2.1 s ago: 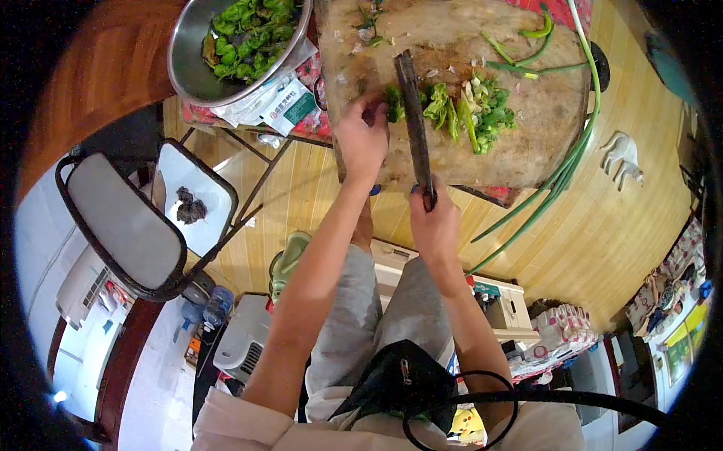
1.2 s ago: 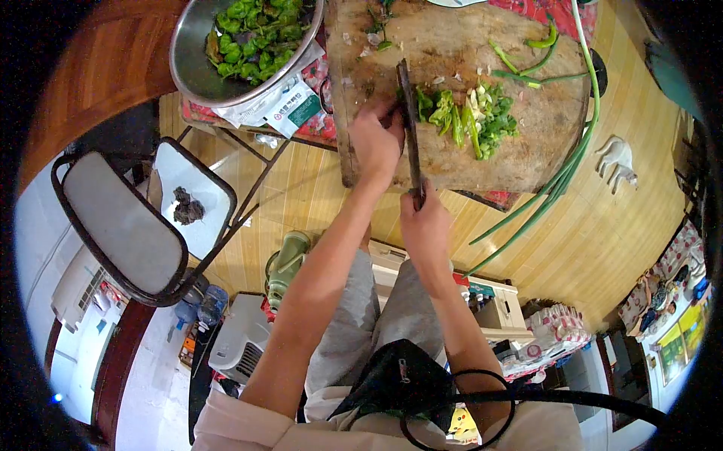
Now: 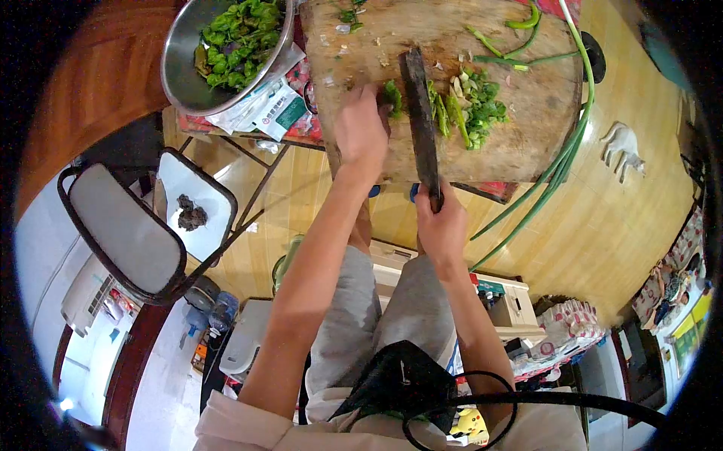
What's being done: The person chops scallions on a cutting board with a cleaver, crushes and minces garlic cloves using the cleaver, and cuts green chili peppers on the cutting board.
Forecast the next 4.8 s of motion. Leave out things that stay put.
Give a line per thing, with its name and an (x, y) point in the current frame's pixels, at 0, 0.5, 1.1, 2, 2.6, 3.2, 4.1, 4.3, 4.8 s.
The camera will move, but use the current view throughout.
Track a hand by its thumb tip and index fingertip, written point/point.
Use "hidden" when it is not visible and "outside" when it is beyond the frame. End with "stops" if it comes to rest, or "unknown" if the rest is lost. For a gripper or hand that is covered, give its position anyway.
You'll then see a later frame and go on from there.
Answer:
dark metal cleaver: (421, 122) (410, 119) (409, 120) (398, 119) (414, 126) (410, 113) (451, 102) (467, 117) (413, 127)
green chili pepper pieces: (391, 98) (392, 99) (389, 100) (385, 98) (396, 89) (393, 83) (414, 83) (405, 86) (360, 111)
left hand: (378, 103)/(376, 86) (384, 98)/(378, 91) (378, 92)/(374, 89) (382, 101)/(380, 92) (389, 95)/(381, 87) (391, 89)/(387, 81) (421, 103)/(413, 85) (432, 107)/(420, 87) (369, 130)/(348, 121)
right hand: (421, 191)/(428, 179) (411, 185)/(417, 176) (409, 186)/(414, 182) (400, 185)/(409, 173) (413, 188)/(420, 182) (405, 179)/(420, 158) (437, 172)/(442, 163) (451, 185)/(455, 177) (421, 195)/(430, 180)

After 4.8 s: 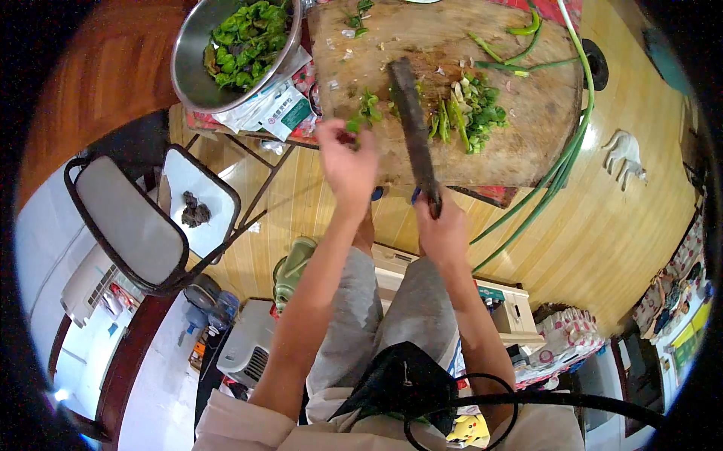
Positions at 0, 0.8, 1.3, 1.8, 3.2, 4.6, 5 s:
dark metal cleaver: (413, 130) (404, 117) (430, 127) (409, 133) (452, 121) (321, 18) outside
green chili pepper pieces: (363, 113) (363, 102) (393, 110) (391, 113) (401, 100) hidden hidden
left hand: (371, 132)/(351, 122) (376, 103)/(353, 90) (386, 110)/(377, 97) (378, 113)/(379, 103) (403, 111)/(389, 88) (228, 67)/(219, 63) (236, 72)/(234, 61)
right hand: (420, 196)/(429, 182) (406, 180)/(413, 179) (423, 192)/(430, 185) (409, 196)/(415, 188) (437, 184)/(442, 180) (322, 112)/(334, 99) (250, 56)/(264, 43)

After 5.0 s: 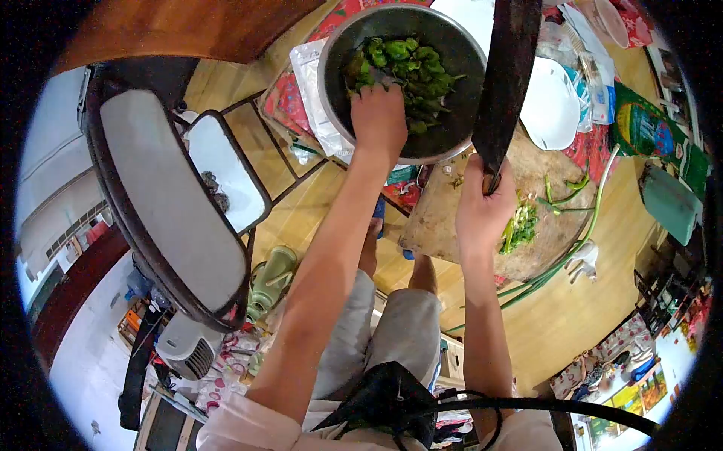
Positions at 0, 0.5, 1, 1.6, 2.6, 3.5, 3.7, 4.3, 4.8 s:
dark metal cleaver: (506, 81) (534, 122) (521, 234) (482, 228) (480, 240) (501, 225) (494, 230) (482, 229) (480, 202)
dark green chili pepper: (378, 86) (456, 155) (465, 232) (466, 205) (479, 224) (481, 214) (478, 211) (477, 205) (471, 207)
left hand: (387, 110)/(389, 96) (446, 163)/(447, 128) (466, 238)/(465, 221) (471, 213)/(465, 193) (478, 223)/(483, 213) (482, 211)/(478, 201) (477, 210)/(474, 201) stops
right hand: (474, 158)/(481, 150) (487, 193)/(492, 184) (487, 279)/(488, 278) (465, 270)/(468, 263) (468, 283)/(476, 271) (481, 268)/(481, 264) (475, 275)/(473, 274) (467, 273)/(466, 269) (466, 249)/(471, 241)

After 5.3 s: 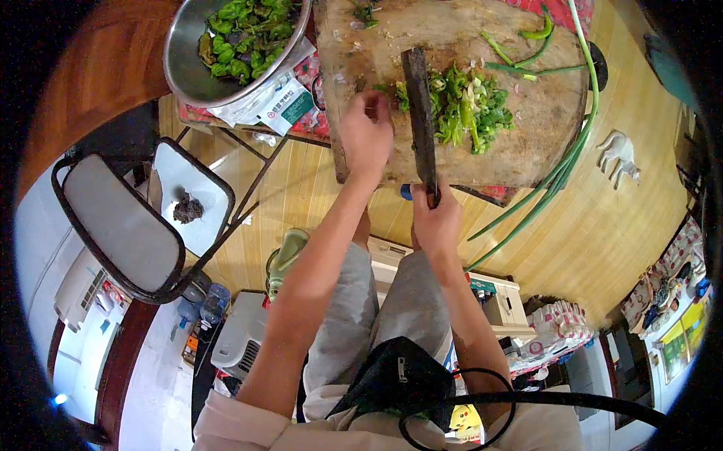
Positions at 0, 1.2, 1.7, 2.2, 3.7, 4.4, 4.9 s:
dark metal cleaver: (421, 120) (436, 108) (421, 121) (400, 122) (412, 98) (479, 139) (452, 128)
dark green chili pepper: (392, 95) (401, 95) (376, 93) (373, 96) (395, 102) hidden hidden
left hand: (386, 96)/(384, 95) (404, 99)/(392, 87) (378, 104)/(363, 91) (371, 101)/(362, 99) (383, 101)/(382, 91) (432, 89)/(426, 72) (372, 36)/(364, 30)
right hand: (416, 187)/(425, 176) (422, 177)/(428, 167) (417, 189)/(426, 180) (393, 187)/(404, 173) (415, 165)/(420, 157) (461, 198)/(462, 194) (439, 196)/(440, 190)

